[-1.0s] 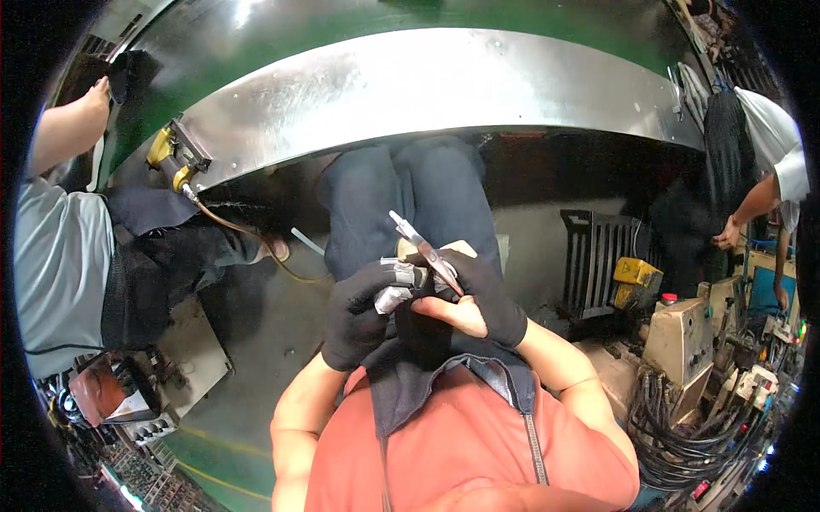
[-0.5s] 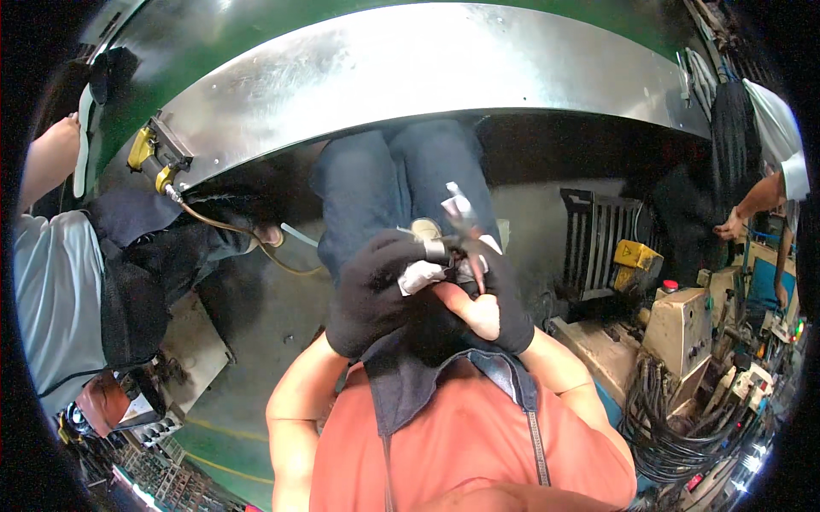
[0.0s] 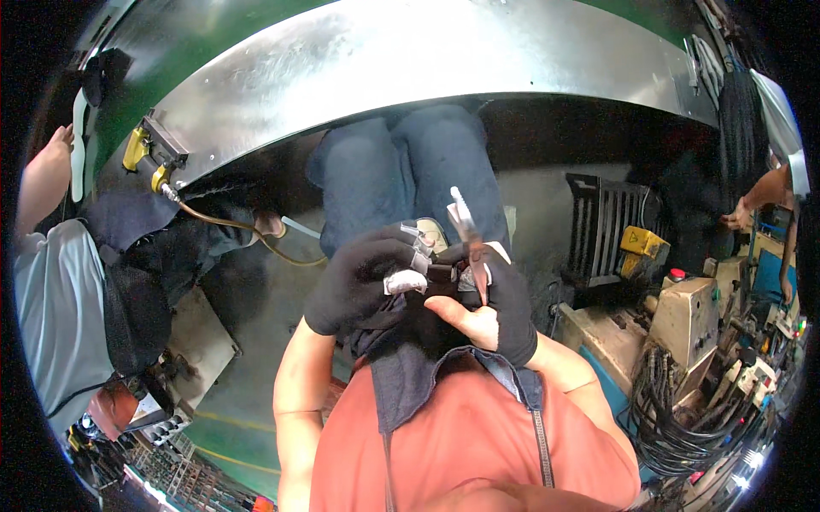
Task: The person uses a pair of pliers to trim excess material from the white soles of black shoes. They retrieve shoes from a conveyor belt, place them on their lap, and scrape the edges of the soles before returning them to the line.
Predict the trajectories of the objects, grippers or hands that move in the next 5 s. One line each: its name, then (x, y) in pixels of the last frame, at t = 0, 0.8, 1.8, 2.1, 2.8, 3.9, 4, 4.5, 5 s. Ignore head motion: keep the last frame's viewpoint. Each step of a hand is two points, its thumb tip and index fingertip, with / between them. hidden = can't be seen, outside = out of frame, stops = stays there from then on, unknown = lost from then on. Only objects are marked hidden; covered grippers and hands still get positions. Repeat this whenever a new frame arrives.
metal pliers: (470, 243) (487, 315) (449, 211) (445, 223) (438, 218) (498, 271) (505, 263) (442, 247) (459, 217)
black ankle boot with white sole: (433, 297) (428, 286) (421, 221) (422, 209) (420, 216) (389, 275) (340, 303) (439, 197) (427, 177)
left hand: (416, 282)/(419, 259) (401, 243)/(401, 224) (423, 260)/(395, 219) (436, 256)/(397, 220) (413, 210)/(372, 188) (372, 334)/(348, 294) (346, 290)/(298, 245) (439, 262)/(402, 227) (410, 214)/(388, 191)
right hand: (435, 300)/(447, 256) (448, 359)/(475, 287) (466, 220)/(489, 210) (463, 231)/(482, 220) (457, 237)/(485, 208) (510, 282)/(518, 281) (518, 283)/(522, 292) (463, 261)/(486, 243) (474, 224)/(495, 205)

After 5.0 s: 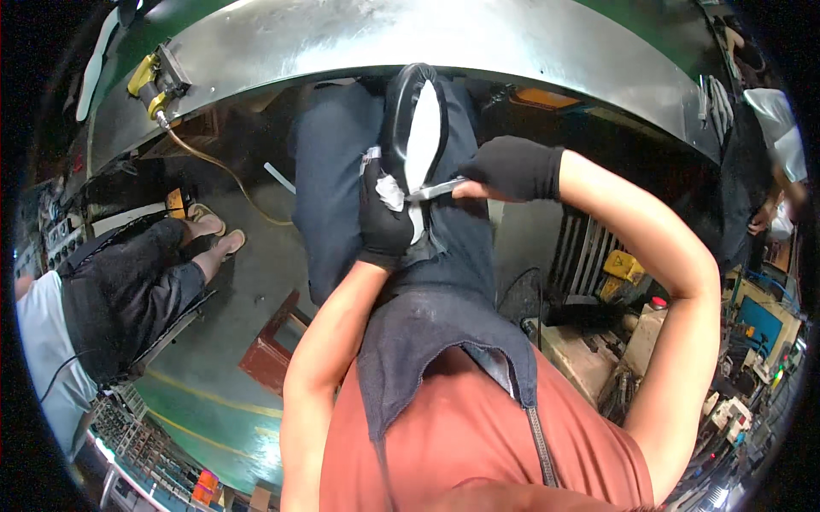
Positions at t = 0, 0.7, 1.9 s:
metal pliers: (443, 188) (478, 185) (493, 198)
black ankle boot with white sole: (418, 147) (422, 159) (388, 149)
left hand: (393, 182)/(376, 155) (414, 165)/(401, 139) (356, 162)/(380, 161)
right hand: (458, 196)/(483, 184) (495, 204)/(510, 210) (493, 214)/(483, 236)

